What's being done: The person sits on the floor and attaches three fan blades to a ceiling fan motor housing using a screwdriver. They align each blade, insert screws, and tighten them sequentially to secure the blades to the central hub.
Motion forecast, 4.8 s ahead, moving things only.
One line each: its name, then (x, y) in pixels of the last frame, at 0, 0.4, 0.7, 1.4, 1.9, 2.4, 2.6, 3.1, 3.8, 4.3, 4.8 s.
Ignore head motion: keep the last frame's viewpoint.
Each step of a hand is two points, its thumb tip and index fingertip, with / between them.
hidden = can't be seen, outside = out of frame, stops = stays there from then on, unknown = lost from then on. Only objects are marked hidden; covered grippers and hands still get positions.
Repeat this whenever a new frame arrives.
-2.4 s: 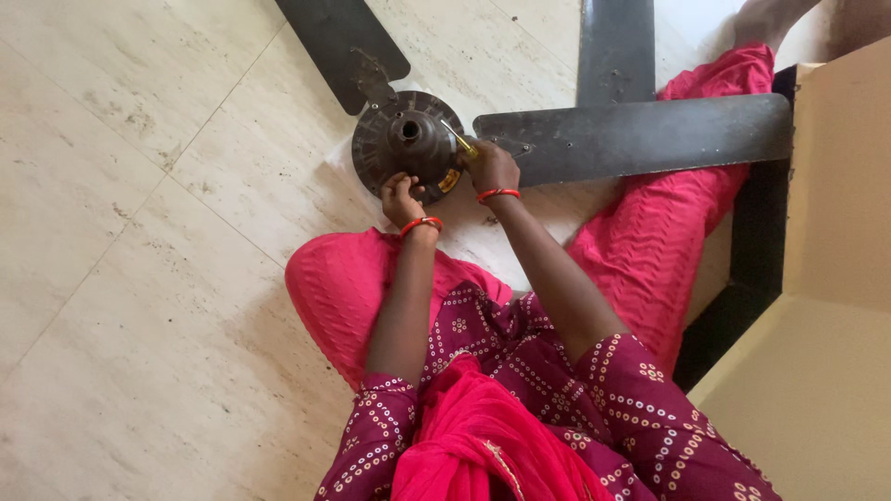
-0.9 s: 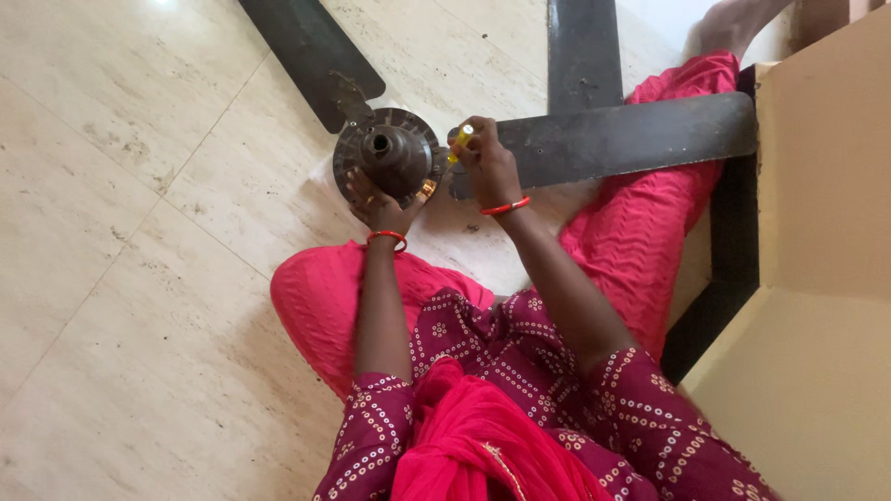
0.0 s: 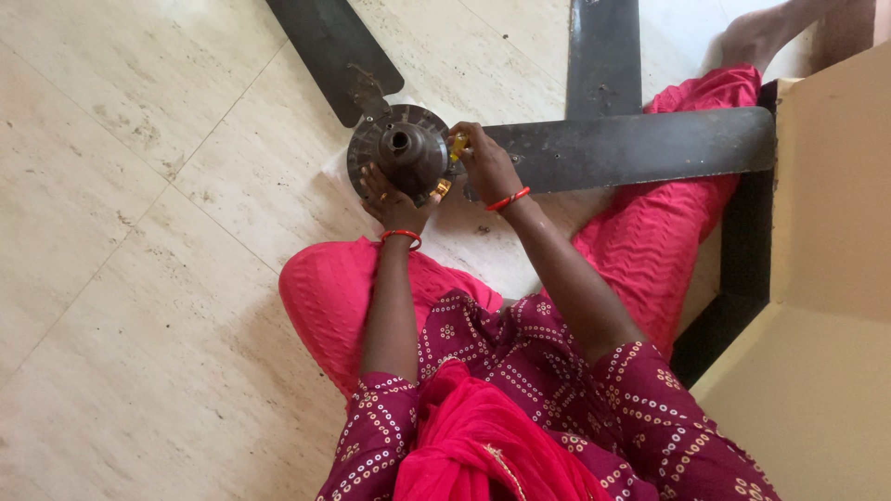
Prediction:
right hand: (458, 149)/(456, 131) (447, 152)/(438, 130) (450, 144)/(447, 134) (448, 141)/(451, 137) (439, 145)/(466, 140) (448, 125)/(463, 149) (461, 127)/(479, 131) (453, 152)/(460, 126) (462, 145)/(452, 120) (464, 145)/(451, 120) (455, 149)/(450, 133)

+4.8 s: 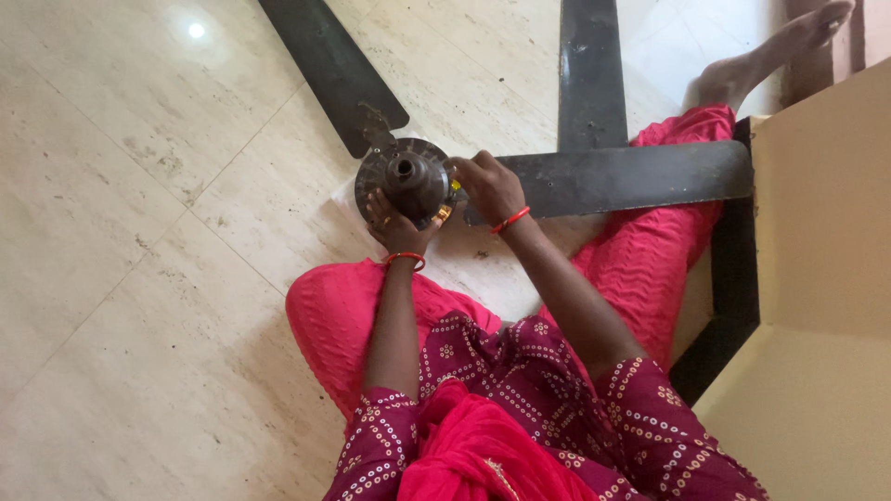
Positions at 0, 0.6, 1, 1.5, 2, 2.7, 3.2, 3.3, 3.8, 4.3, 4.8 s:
yellow-handled screwdriver: (455, 182) (453, 209) (448, 216) (454, 217) (526, 275) (501, 285) (495, 278) (496, 276) (517, 228) (490, 191) (483, 195)
dark ceiling fan motor with attached blades: (406, 184) (401, 206) (401, 206) (401, 206) (401, 206) (401, 206) (401, 206) (401, 206) (408, 196) (410, 190) (414, 189)
left hand: (439, 221)/(376, 190) (456, 213)/(448, 200) (454, 215)/(451, 203) (461, 222)/(462, 203) (467, 226)/(468, 213) (456, 204)/(453, 199) (459, 214)/(470, 205) (455, 215)/(467, 206) (404, 206)/(377, 189) (405, 206)/(385, 181) (409, 208)/(388, 184)
right hand: (456, 179)/(451, 164) (444, 210)/(463, 206) (449, 221)/(451, 199) (464, 227)/(460, 211) (547, 252)/(541, 243) (521, 261)/(514, 255) (515, 260)/(509, 251) (516, 258)/(510, 249) (551, 212)/(551, 206) (493, 189)/(500, 170) (486, 192)/(489, 174)

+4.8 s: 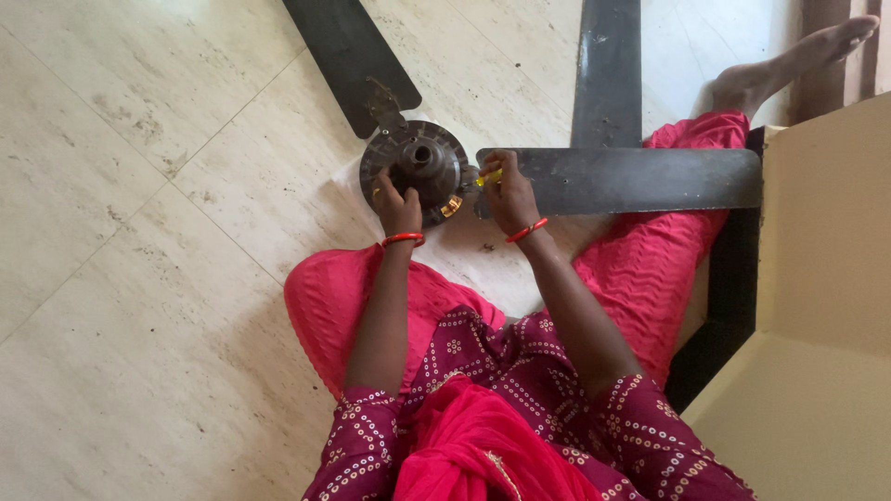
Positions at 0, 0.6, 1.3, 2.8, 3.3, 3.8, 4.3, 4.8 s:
yellow-handled screwdriver: (486, 180) (470, 175) (475, 190) (467, 190) (473, 191) (469, 190) (466, 191) (469, 182)
left hand: (409, 190)/(388, 165) (450, 192)/(439, 168) (470, 186)/(466, 177) (464, 198)/(460, 184) (466, 196)/(462, 188) (466, 200)/(465, 182) stops
right hand: (489, 177)/(493, 159) (466, 177)/(466, 160) (471, 192)/(474, 180) (453, 193)/(477, 189) (456, 195)/(477, 185) (470, 199)/(476, 184) (477, 191)/(462, 181) (471, 189)/(477, 174)

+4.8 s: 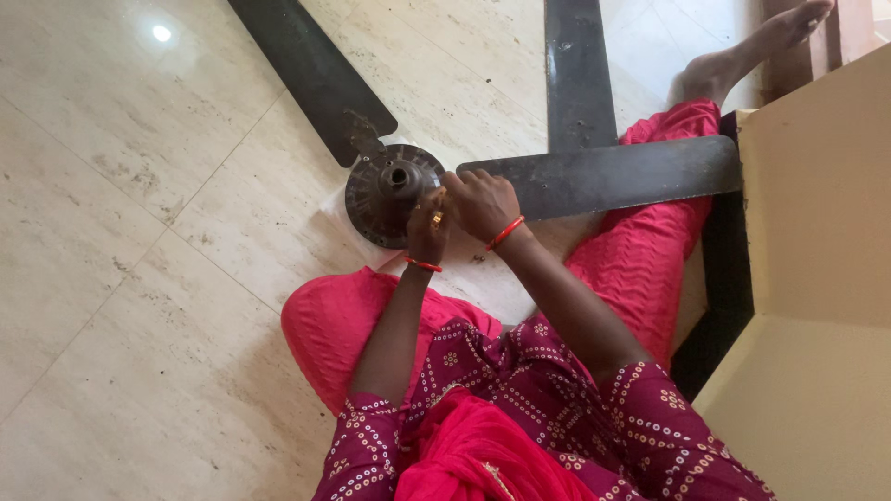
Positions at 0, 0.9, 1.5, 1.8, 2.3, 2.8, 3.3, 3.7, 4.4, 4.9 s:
yellow-handled screwdriver: (444, 192) (457, 196) hidden hidden hidden hidden hidden (534, 276) (514, 267) (507, 273)
left hand: (447, 206)/(439, 187) (437, 208)/(434, 191) (358, 198)/(359, 188) (354, 199)/(356, 190) (349, 201)/(347, 192) (353, 199)/(338, 194) (357, 198)/(340, 191) (360, 206)/(340, 194) (363, 226)/(338, 209) (360, 215)/(356, 210)
right hand: (446, 199)/(451, 184) (464, 193)/(469, 182) (441, 205)/(446, 208) (433, 197)/(435, 194) (443, 186)/(440, 192) (436, 200)/(438, 202) (455, 214)/(461, 208) (515, 280)/(525, 299) (501, 272)/(509, 286) (500, 280)/(510, 284)

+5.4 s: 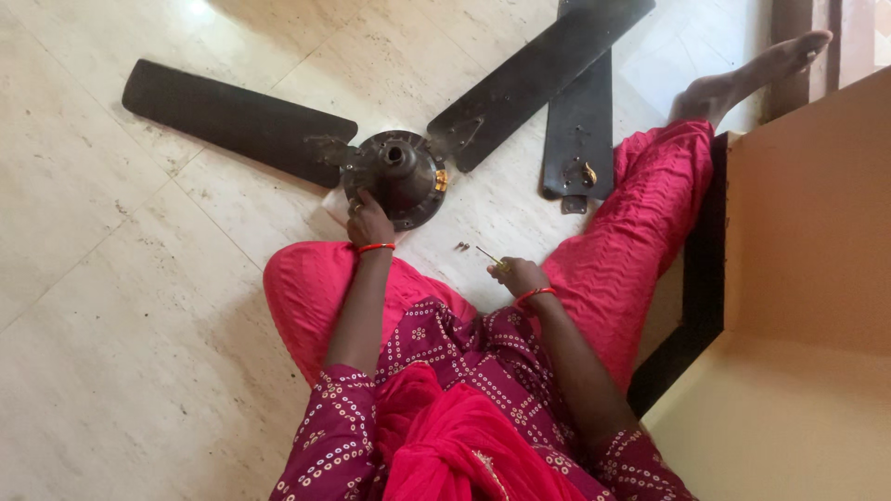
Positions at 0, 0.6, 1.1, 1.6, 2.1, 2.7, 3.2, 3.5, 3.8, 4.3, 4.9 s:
yellow-handled screwdriver: (497, 263) (501, 259) (500, 259) (496, 261) (485, 264) (503, 252) (528, 235) (595, 206) (593, 198) (613, 192) (543, 238)
black fan blade: (581, 100) (581, 100) (581, 100) (581, 100) (581, 100) (581, 100) (581, 100) (581, 100) (581, 100) (588, 92) (549, 164)
left hand: (370, 204)/(357, 187) (389, 218)/(390, 215) (409, 238)/(408, 214) (423, 235)/(355, 193) (430, 233)/(358, 197) (425, 225)/(355, 188) (456, 253)/(443, 219) (464, 254)/(460, 235) (460, 256)/(457, 242) (458, 255)/(454, 245) (505, 284)/(489, 228)
right hand: (489, 268)/(499, 276) (494, 267)/(503, 272) (492, 264)/(502, 270) (487, 265)/(494, 270) (478, 267)/(484, 269) (490, 259)/(492, 258) (518, 236)/(517, 232) (575, 197)/(610, 189) (571, 198)/(609, 188) (595, 176)/(642, 171) (529, 234)/(544, 212)

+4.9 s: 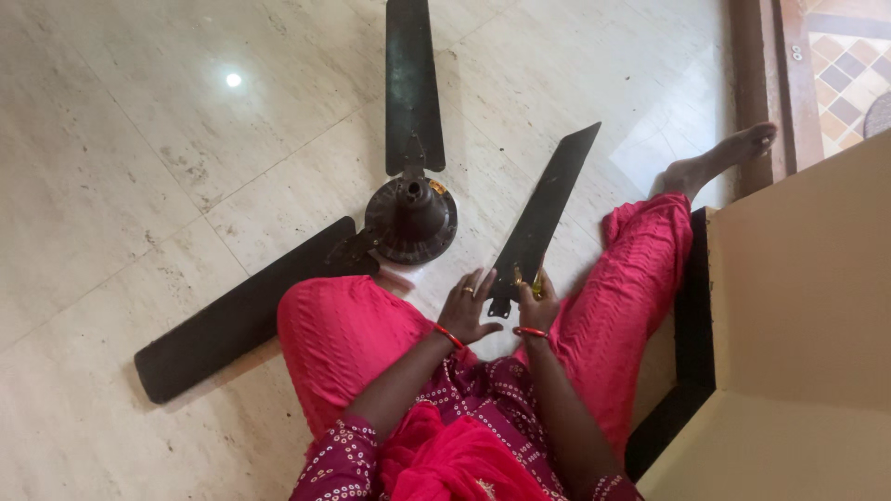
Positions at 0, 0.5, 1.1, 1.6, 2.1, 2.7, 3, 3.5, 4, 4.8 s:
yellow-handled screwdriver: (536, 285) (526, 291) (546, 302) (553, 292) (550, 289) (539, 288) (517, 307) (528, 310) (553, 305) (541, 301)
black fan blade: (546, 212) (516, 209) (566, 238) (573, 257) (575, 255) stops
left hand: (500, 326)/(489, 271) (467, 283)/(458, 260) (434, 272)/(439, 262) (423, 259)/(437, 252) (425, 262)/(430, 253) (426, 263)/(431, 256) (486, 302)/(487, 298) (499, 324)/(498, 320) (408, 241)/(364, 215) (412, 268)/(375, 205)
right hand: (523, 281)/(537, 262) (511, 283)/(513, 275) (554, 276)/(551, 280) (546, 276)/(543, 282) (545, 270)/(542, 279) (542, 265)/(537, 276) (527, 279)/(507, 275) (524, 290)/(509, 269) (543, 280)/(550, 280) (550, 270)/(551, 278)

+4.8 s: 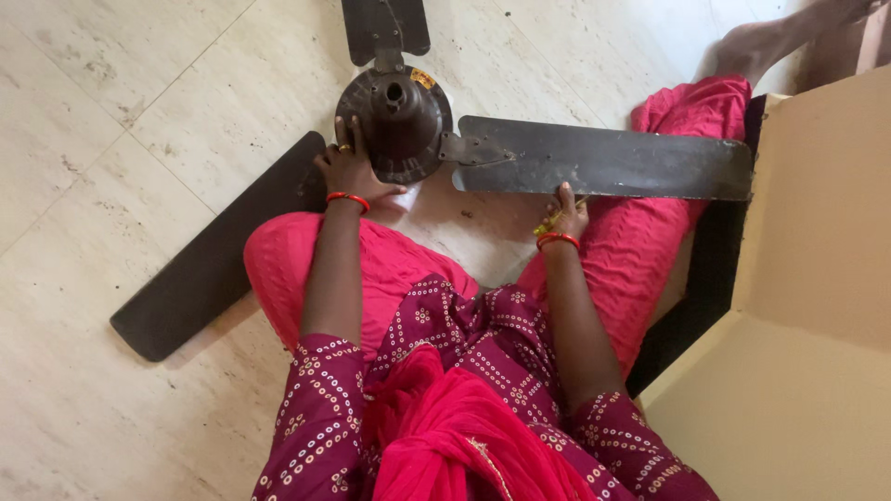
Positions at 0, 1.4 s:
yellow-handled screwdriver: (554, 218) (533, 225)
left hand: (403, 192)/(349, 115) (477, 216)/(477, 215)
right hand: (566, 182)/(567, 191) (542, 195)/(531, 210)

